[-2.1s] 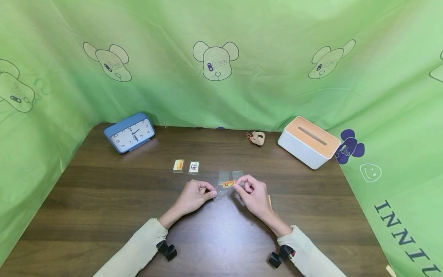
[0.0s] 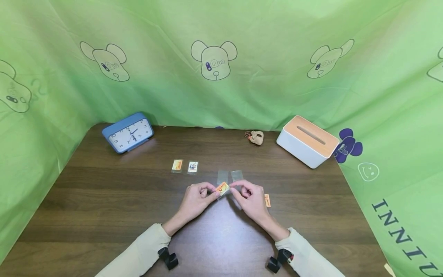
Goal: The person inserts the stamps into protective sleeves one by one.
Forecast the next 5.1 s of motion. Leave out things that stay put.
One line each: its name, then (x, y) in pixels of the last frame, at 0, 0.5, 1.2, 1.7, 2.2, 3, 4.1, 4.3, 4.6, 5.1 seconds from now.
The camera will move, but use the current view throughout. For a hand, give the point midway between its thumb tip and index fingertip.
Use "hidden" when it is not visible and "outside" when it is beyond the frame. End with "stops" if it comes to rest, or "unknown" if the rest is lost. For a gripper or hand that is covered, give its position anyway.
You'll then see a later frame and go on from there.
orange and yellow stamp: (222, 188) (222, 189) (221, 187) (224, 190) (226, 193) (210, 173) (207, 166) stops
clear plastic sleeve: (221, 189) (222, 189) (221, 188) (224, 191) (226, 194) (210, 173) (207, 168) stops
left hand: (221, 195) (221, 195) (220, 194) (224, 196) (223, 198) (207, 179) (203, 172) stops
right hand: (233, 190) (232, 191) (233, 190) (234, 192) (234, 192) (252, 182) (263, 180) stops

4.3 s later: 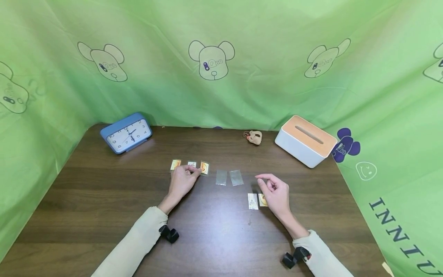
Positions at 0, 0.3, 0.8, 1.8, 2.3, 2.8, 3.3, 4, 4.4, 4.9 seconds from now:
white stamp: (253, 201) (253, 201) (253, 201) (253, 201) (253, 201) (252, 200) (248, 199) (243, 194) (240, 192) (235, 187)
clear plastic sleeve: (221, 178) (221, 178) (221, 178) (221, 178) (217, 181) (213, 186) (212, 188) (210, 184) (219, 189) (225, 192)
left hand: (202, 172) (202, 172) (203, 173) (219, 181) (215, 184) (214, 185) (215, 191) (214, 191) (220, 194) (222, 196)
right hand: (261, 180) (261, 180) (260, 181) (257, 194) (256, 201) (256, 198) (256, 195) (253, 193) (249, 191) (246, 186)

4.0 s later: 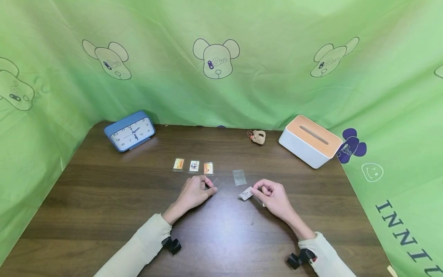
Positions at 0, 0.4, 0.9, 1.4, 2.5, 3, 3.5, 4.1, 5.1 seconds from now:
white stamp: (246, 194) (243, 192) (238, 187) (234, 182) (232, 186) (233, 186) (232, 187) (228, 191) (227, 190)
clear plastic sleeve: (213, 183) (222, 189) (228, 192) stops
left hand: (217, 190) (223, 193) (225, 196) stops
right hand: (256, 193) (253, 191) (249, 186) (245, 181) (242, 185) (243, 184) (241, 186) (236, 190) (237, 190)

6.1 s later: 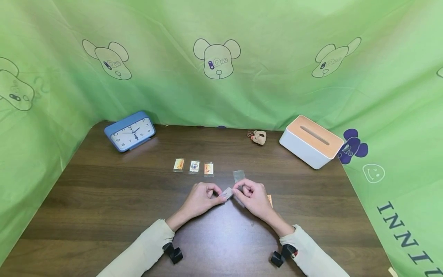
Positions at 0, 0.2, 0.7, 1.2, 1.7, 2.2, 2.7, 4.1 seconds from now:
right hand: (236, 192) (237, 191) (237, 195) (236, 196) (236, 193) (235, 193) (235, 192) (244, 184)

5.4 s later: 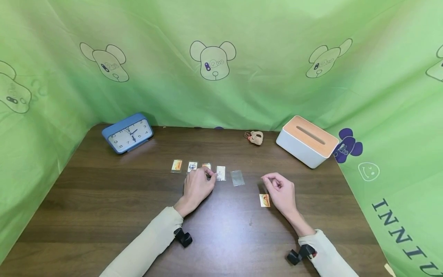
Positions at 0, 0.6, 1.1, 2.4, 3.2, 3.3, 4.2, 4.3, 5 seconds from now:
orange and cream stamp: (264, 200) (264, 200) (264, 200) (265, 199) (264, 198) (264, 198) (263, 198) (264, 198) (249, 188)
clear plastic sleeve: (237, 178) (237, 178) (237, 178) (227, 192) (227, 195) (227, 194) stops
left hand: (217, 176) (227, 178) (237, 179) (228, 195) stops
right hand: (267, 180) (269, 189) (268, 197) (267, 199) (267, 197) (267, 196) (269, 198) (269, 197) (259, 191)

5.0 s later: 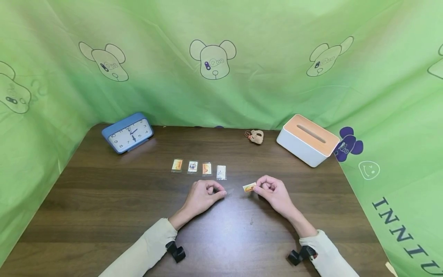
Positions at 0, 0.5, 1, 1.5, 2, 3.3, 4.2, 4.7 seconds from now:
orange and cream stamp: (250, 188) (241, 186) (239, 187) (238, 187) (238, 188) (238, 188) (233, 190) (233, 190)
right hand: (259, 190) (250, 189) (248, 189) (248, 191) (248, 192) stops

